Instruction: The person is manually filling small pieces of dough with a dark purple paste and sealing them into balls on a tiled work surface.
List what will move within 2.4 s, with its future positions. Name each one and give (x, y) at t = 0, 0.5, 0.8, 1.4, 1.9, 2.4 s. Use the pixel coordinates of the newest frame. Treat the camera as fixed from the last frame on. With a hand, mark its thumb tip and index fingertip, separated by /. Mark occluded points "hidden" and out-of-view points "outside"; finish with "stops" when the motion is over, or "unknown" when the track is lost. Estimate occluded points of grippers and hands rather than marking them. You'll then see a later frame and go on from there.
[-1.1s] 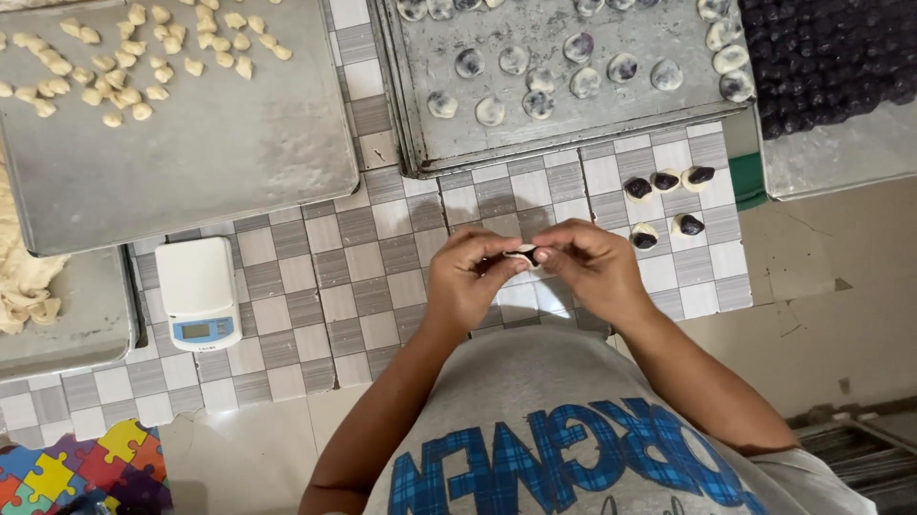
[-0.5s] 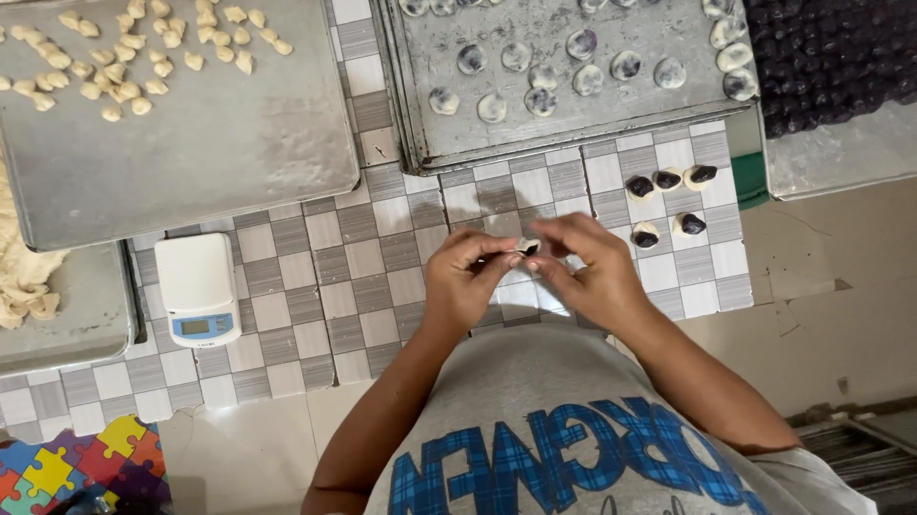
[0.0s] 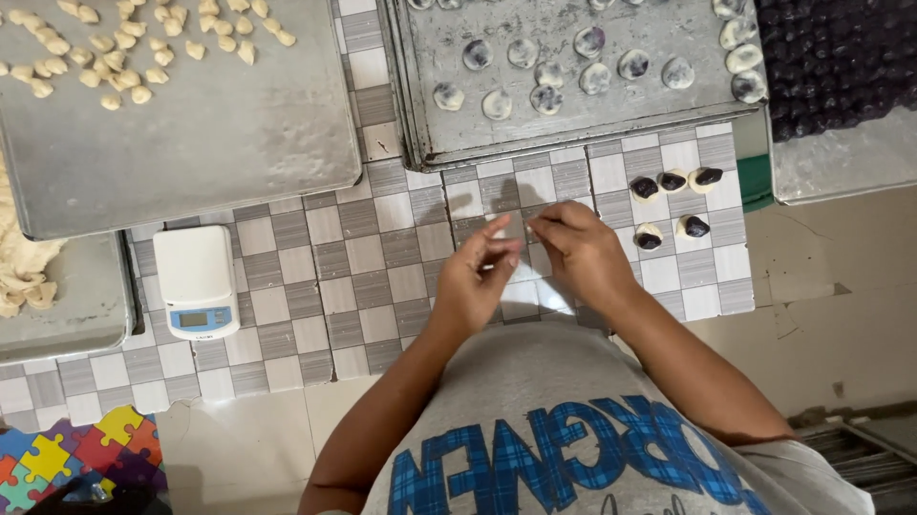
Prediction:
left hand: (512, 259)/(504, 215) (448, 252)/(438, 224) (443, 249)/(435, 224) (436, 246)/(432, 224) stops
right hand: (538, 230)/(530, 224) (531, 238)/(533, 214) (535, 237)/(529, 212) (514, 179)/(524, 141) (530, 212)/(543, 173) (531, 227)/(525, 209)

